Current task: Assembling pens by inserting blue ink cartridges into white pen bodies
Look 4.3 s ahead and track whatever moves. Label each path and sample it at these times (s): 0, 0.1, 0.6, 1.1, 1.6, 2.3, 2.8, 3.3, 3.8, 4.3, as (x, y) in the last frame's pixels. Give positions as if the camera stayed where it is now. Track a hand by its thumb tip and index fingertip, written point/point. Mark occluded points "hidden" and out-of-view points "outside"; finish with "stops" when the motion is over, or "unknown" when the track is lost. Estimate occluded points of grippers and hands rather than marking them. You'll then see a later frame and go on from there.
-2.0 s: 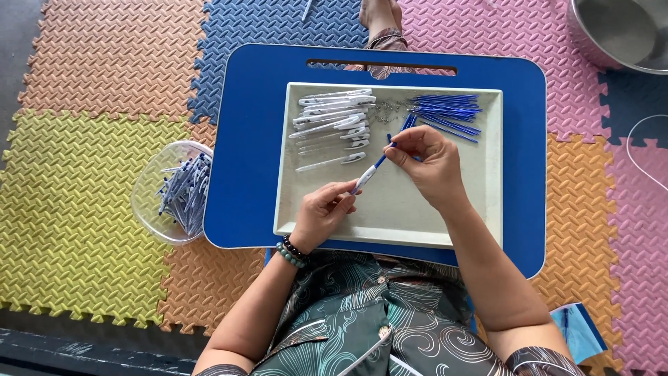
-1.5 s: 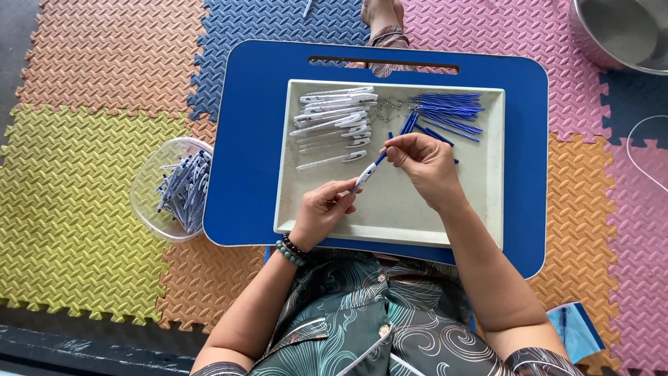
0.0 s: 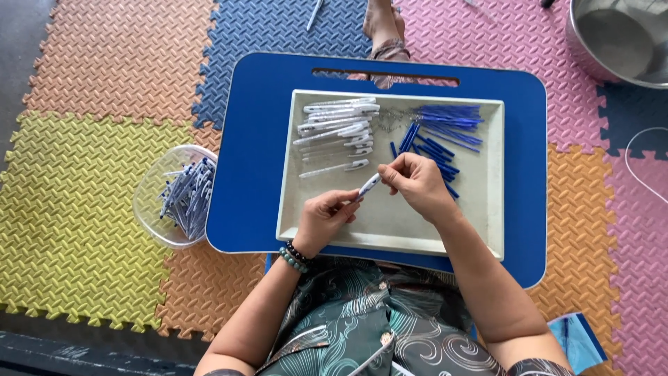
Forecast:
white pen body: (361, 192) (361, 192) (326, 168) hidden hidden hidden hidden hidden hidden hidden
white pen body: (335, 169) (335, 169) (335, 169) (335, 169) (337, 172) (370, 196) (363, 196) (366, 192) (371, 198) (362, 193)
thin blue ink cartridge: hidden hidden hidden hidden hidden hidden (446, 144) (413, 172) (414, 170) hidden
left hand: (356, 204)/(357, 190) (355, 204)/(357, 191) (319, 186)/(323, 169) (227, 169)/(214, 151) (334, 173)/(340, 165) (365, 206)/(369, 192) (359, 202)/(363, 190) (357, 203)/(364, 190) (361, 207)/(370, 195) (354, 204)/(361, 190)
right hand: (378, 168)/(384, 177) (378, 168)/(383, 178) (417, 148)/(415, 153) (429, 139)/(431, 137) (396, 134)/(400, 133) (384, 172)/(384, 163) (468, 154)/(469, 153) (439, 172)/(435, 175) (438, 157)/(449, 147) (390, 154)/(401, 147)

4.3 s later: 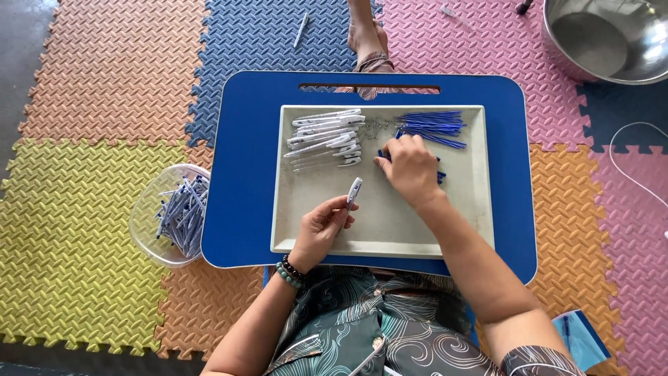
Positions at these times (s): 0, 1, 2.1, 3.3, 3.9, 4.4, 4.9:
white pen body: (350, 200) (357, 202) (356, 203) (312, 190) hidden hidden hidden
white pen body: (320, 145) (320, 145) (320, 145) (320, 145) (320, 145) (319, 152) (355, 190)
left hand: (344, 211)/(350, 197) (349, 214)/(356, 198) (348, 215)/(354, 198) (311, 199)/(306, 175) (239, 175)/(237, 157) (306, 154)/(315, 143) (351, 205)/(355, 194)
right hand: (377, 161)/(387, 154) (384, 163)/(385, 158) (374, 177)/(374, 174) (395, 165)/(391, 162) (400, 121)/(399, 119) (390, 135)/(387, 127) (379, 144)/(386, 134)

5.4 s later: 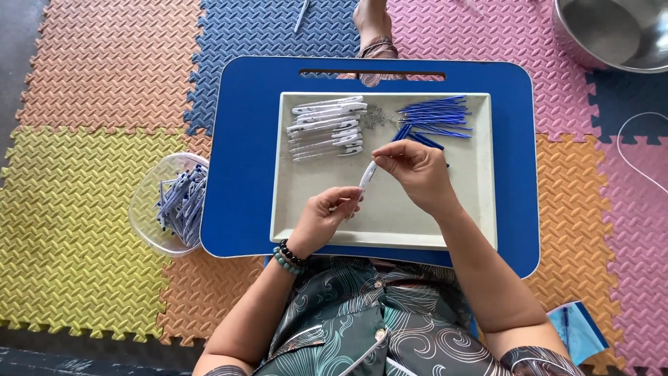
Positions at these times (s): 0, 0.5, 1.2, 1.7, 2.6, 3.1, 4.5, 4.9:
white pen body: (361, 186) (364, 187) (345, 181) (352, 185) (356, 190) stops
thin blue ink cartridge: hidden (443, 132) (435, 133) (395, 163) hidden hidden hidden hidden
short blue pen plunger: hidden hidden hidden hidden hidden (394, 149) (380, 162) (380, 162)
left hand: (355, 201)/(359, 191) (357, 205)/(362, 193) (342, 199)/(346, 182) (346, 203)/(351, 185) (348, 205)/(354, 191) stops
right hand: (376, 161)/(379, 155) (392, 163)/(386, 158) (450, 142)/(447, 143) (422, 164)/(416, 163) (396, 146)/(391, 143) (390, 140)/(393, 140) (385, 149)/(385, 141) (385, 150)/(385, 144)

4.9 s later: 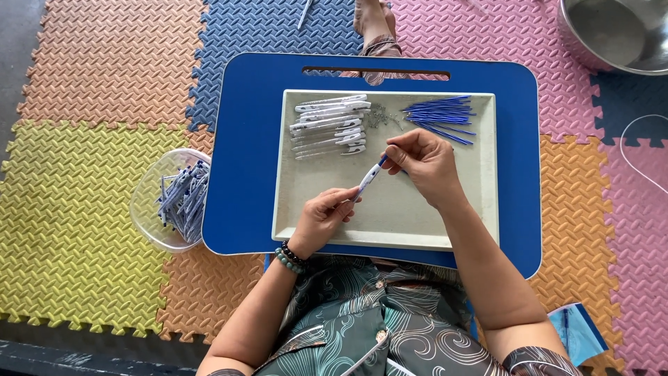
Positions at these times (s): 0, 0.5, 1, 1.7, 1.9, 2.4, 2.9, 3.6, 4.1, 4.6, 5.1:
white pen body: (362, 187) (360, 182) (360, 185) (301, 166) (201, 161) hidden hidden hidden hidden hidden hidden
white pen body: (331, 154) (331, 154) (331, 154) (331, 154) (331, 154) (331, 154) (333, 161) (355, 182) (348, 180) (350, 179) (350, 175)
small metal spring: hidden hidden hidden hidden hidden hidden (397, 137) (380, 161) hidden hidden hidden
thin blue ink cartridge: hidden hidden hidden hidden hidden hidden hidden hidden (435, 126) (438, 131) (450, 133)
left hand: (352, 202)/(358, 188) (351, 200)/(356, 186) (351, 201)/(355, 186) (298, 187)/(300, 169) (207, 180)/(202, 167) (270, 155)/(277, 148) (324, 166)/(327, 158) (342, 193)/(348, 185) (341, 194)/(346, 183) (339, 194)/(345, 183) (339, 191)/(346, 177)
right hand: (389, 148)/(389, 142) (384, 152)/(378, 152) (380, 156)/(378, 162) (409, 123)/(409, 125) (411, 118)/(412, 118) (402, 135)/(405, 134) (401, 138)/(399, 136) (385, 161)/(382, 157) (450, 138)/(450, 132) (454, 138)/(460, 139) (457, 137)/(461, 139)

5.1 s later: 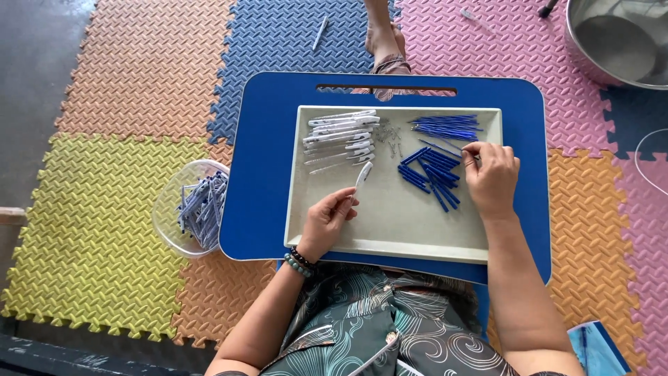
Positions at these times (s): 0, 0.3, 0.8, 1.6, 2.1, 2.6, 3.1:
thin blue ink cartridge: (455, 147) (450, 145) (463, 151) (464, 167) (464, 167) (405, 159) (401, 157)
right hand: (462, 152)/(466, 153) (468, 147)/(478, 152) (498, 140)/(496, 140) (485, 141)/(495, 145) (487, 140)/(497, 145) (434, 131)/(442, 131) (431, 129)/(437, 128)

